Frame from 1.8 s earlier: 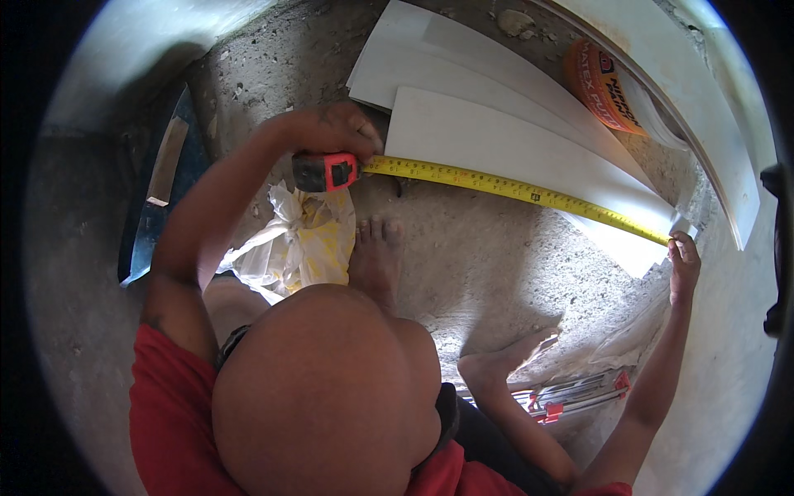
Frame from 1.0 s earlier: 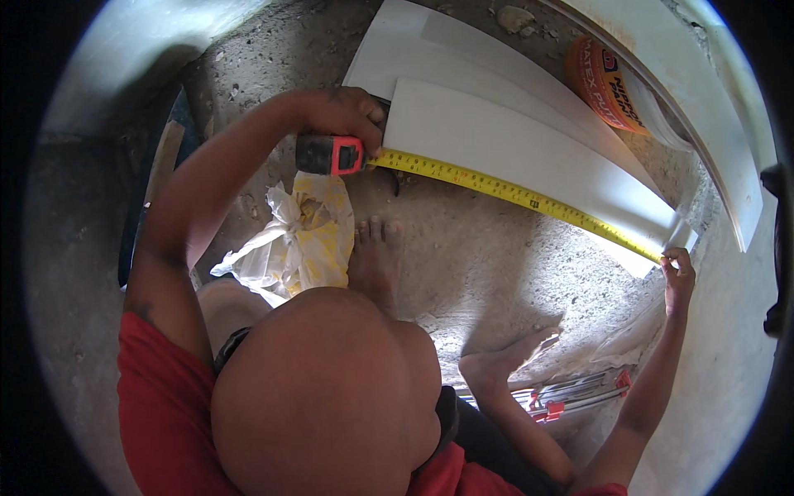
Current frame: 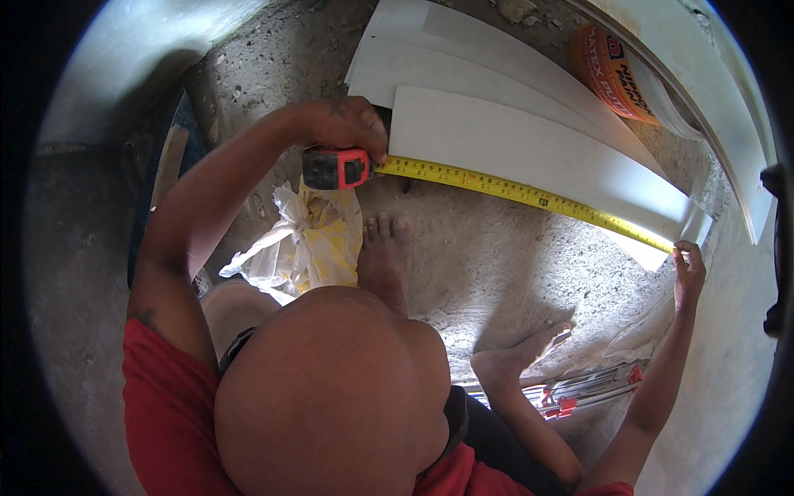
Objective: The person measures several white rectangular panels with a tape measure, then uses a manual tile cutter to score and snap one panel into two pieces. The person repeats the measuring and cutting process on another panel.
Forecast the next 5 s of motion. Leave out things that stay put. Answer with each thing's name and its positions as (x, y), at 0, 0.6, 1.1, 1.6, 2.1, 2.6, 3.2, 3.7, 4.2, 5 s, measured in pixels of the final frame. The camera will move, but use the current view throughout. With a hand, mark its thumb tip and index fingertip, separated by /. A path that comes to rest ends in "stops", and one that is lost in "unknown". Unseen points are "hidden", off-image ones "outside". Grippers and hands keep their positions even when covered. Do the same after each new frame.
red and black tape measure: (337, 167) (335, 166) (335, 166) (339, 168) (344, 173) (355, 174) (350, 178) (349, 174) (338, 187) (331, 160)
long white tile panel: (543, 157) (543, 157) (543, 157) (543, 157) (543, 157) (543, 157) (543, 157) (543, 157) (540, 154) (544, 192)
left hand: (383, 160)/(374, 158) (380, 156)/(373, 153) (377, 158)/(370, 156) (351, 156)/(349, 151) (355, 159)/(351, 153) (357, 155)/(351, 155) (357, 159)/(351, 156) (355, 159)/(353, 153) (355, 165)/(351, 161) (371, 155)/(374, 153)
right hand: (677, 251)/(678, 248) (677, 249)/(678, 245) (682, 244)/(681, 242) (673, 239)/(673, 237) (668, 244)/(669, 241) (672, 236)/(672, 235) (673, 232)/(673, 230) (674, 238)/(675, 235) (690, 205)/(689, 200) (690, 225)/(689, 220)

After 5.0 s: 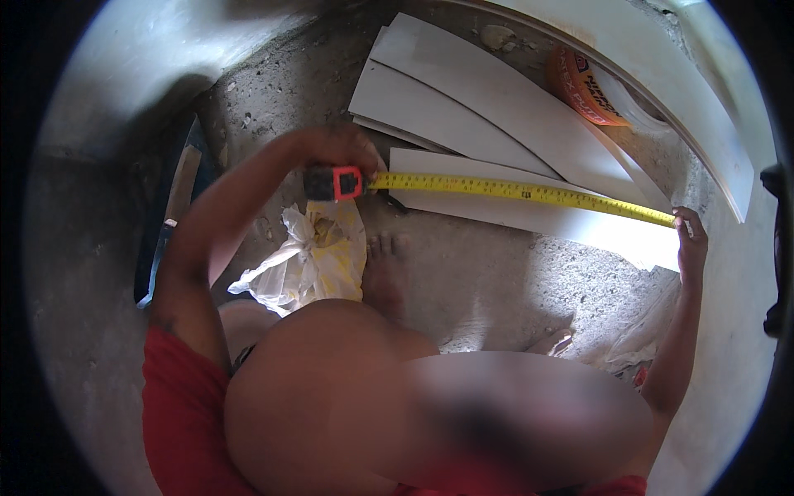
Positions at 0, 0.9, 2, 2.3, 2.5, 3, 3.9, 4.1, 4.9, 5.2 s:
red and black tape measure: (335, 182) (338, 179) (335, 172) (334, 170) (334, 170) (334, 168) (340, 169) (343, 168) (337, 166) (336, 165)
left hand: (372, 177)/(374, 176) (378, 171)/(377, 165) (374, 170)/(374, 172) (375, 170)/(374, 173) (377, 169)/(374, 173) (378, 171)/(375, 175) (354, 168)/(349, 164) (355, 166)/(350, 157) (352, 163)/(347, 156) (340, 170)/(343, 164)

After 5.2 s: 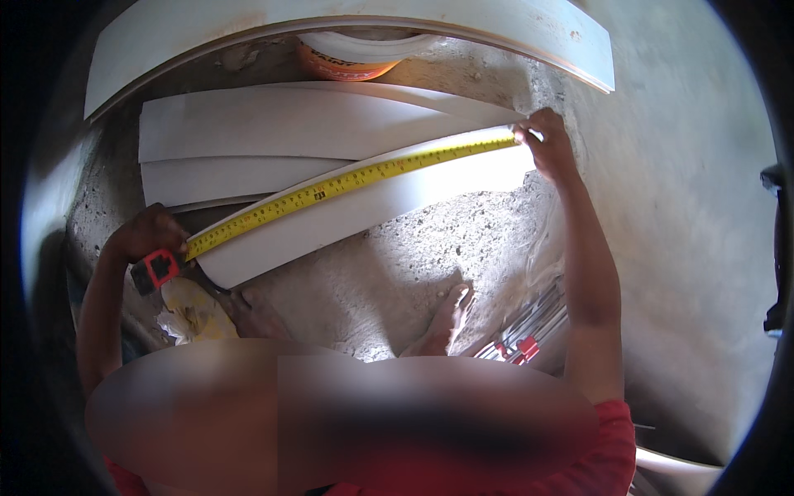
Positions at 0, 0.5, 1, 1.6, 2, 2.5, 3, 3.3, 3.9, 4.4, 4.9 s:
red and black tape measure: (155, 270) (158, 269) (158, 263) (173, 276) (171, 318) (55, 290) hidden hidden (47, 316) (101, 306) (157, 404)
long white tile panel: (354, 198) (354, 198) (354, 198) (375, 165) (395, 207) (384, 106) outside stops
narrow white tile panel: (261, 176) (261, 176) (261, 176) (261, 176) (261, 176) (261, 176) (261, 176) (261, 176) (261, 176) (261, 176) (337, 140)
left hand: (176, 258)/(177, 250) (178, 253)/(179, 248) (179, 237)/(180, 236) (186, 250)/(193, 251) (181, 288)/(184, 282) (48, 225)/(61, 237) unknown
right hand: (515, 130)/(515, 124) (517, 128)/(515, 123) (542, 192)/(546, 163) (539, 120)/(542, 118) (570, 168)/(565, 164) (666, 112)/(645, 112) (612, 50)/(603, 56) (601, 51)/(599, 60) (697, 184)/(648, 154) (473, 181)/(490, 144) (399, 168)/(405, 96)

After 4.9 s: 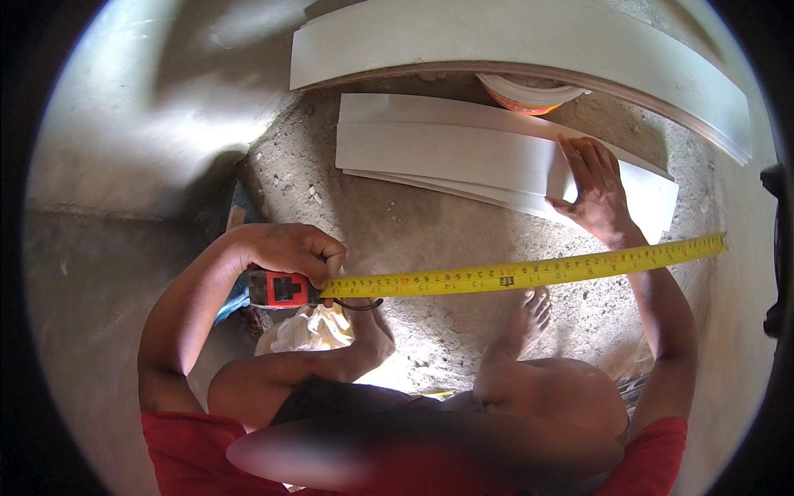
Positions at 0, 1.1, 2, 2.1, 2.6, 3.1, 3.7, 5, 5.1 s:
red and black tape measure: (282, 289) (334, 266) (369, 266) (359, 262) (349, 256) (355, 257) (355, 264) stops
narrow white tile panel: (509, 161) (539, 271) (527, 264) stops
left hand: (322, 286)/(324, 285) (367, 267)/(365, 268) (396, 267)/(394, 266) (388, 265)/(388, 263) (384, 258)/(382, 256) (391, 257)/(390, 253) (393, 257)/(395, 254) (390, 258)/(388, 254) (388, 258)/(385, 254)
right hand: (554, 199)/(564, 135) (587, 305)/(596, 277) (657, 307)/(654, 304) (662, 299)/(658, 298) (652, 300)/(658, 301) (641, 311)/(644, 307) (640, 314)/(642, 308) stops

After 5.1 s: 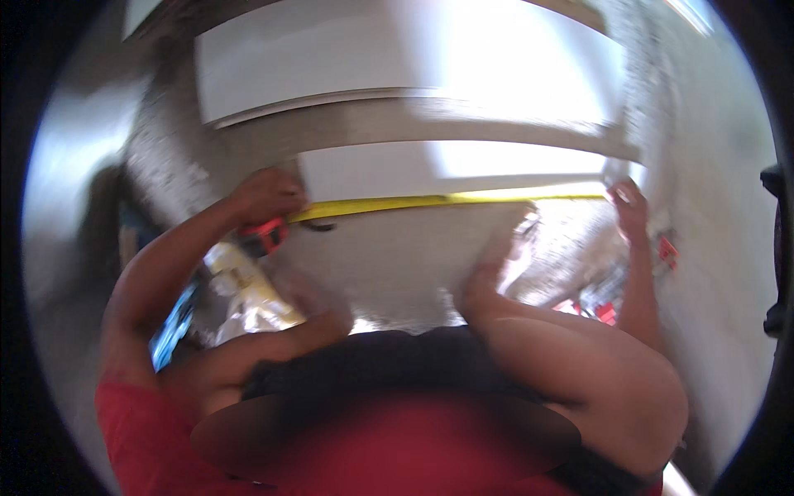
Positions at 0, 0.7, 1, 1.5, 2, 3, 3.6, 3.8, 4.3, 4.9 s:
red and black tape measure: (264, 236) (277, 230) (275, 230) (255, 225) (242, 183) (260, 186) (262, 187) (258, 186) (263, 186) (263, 194)
left hand: (302, 208)/(298, 205) (299, 204)/(295, 203) (298, 204)/(295, 205) (290, 194)/(288, 192) (298, 153)/(299, 152) (286, 159)/(286, 158) stops
right hand: (611, 195)/(612, 192) (602, 191)/(603, 187) (603, 192)/(604, 189) (621, 161)/(621, 157) (619, 160)/(620, 161) (610, 156)/(610, 154) (609, 157)/(611, 156) (607, 152)/(610, 153) (608, 149)/(610, 147) (614, 136)/(614, 133)

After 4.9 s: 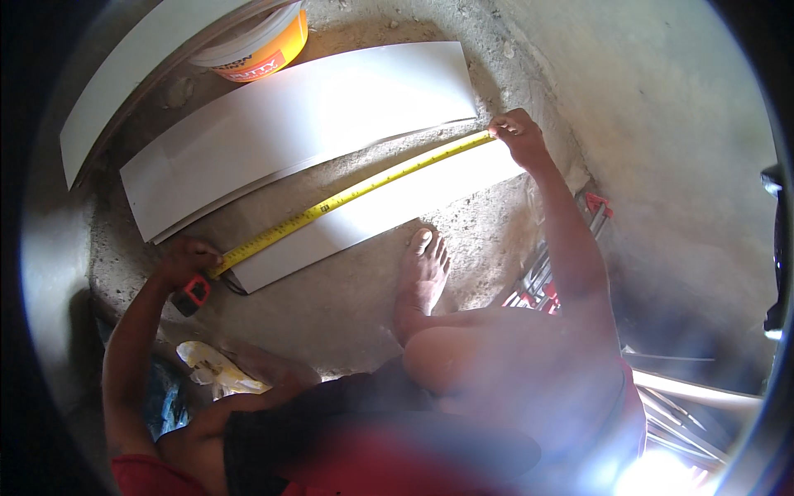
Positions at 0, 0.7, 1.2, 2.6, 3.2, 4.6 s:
red and black tape measure: (192, 294) (216, 333) (237, 327) (215, 355) stops
narrow white tile panel: (368, 208) (368, 208) (378, 204) outside outside outside
left hand: (215, 263)/(215, 261) (240, 333)/(252, 299) (237, 340)/(251, 309) (42, 181)/(53, 168) (68, 161)/(73, 156) (273, 315)/(288, 286)
right hand: (491, 129)/(491, 126) (416, 239)/(415, 222) (523, 154)/(535, 154) outside outside (413, 266)/(413, 220)

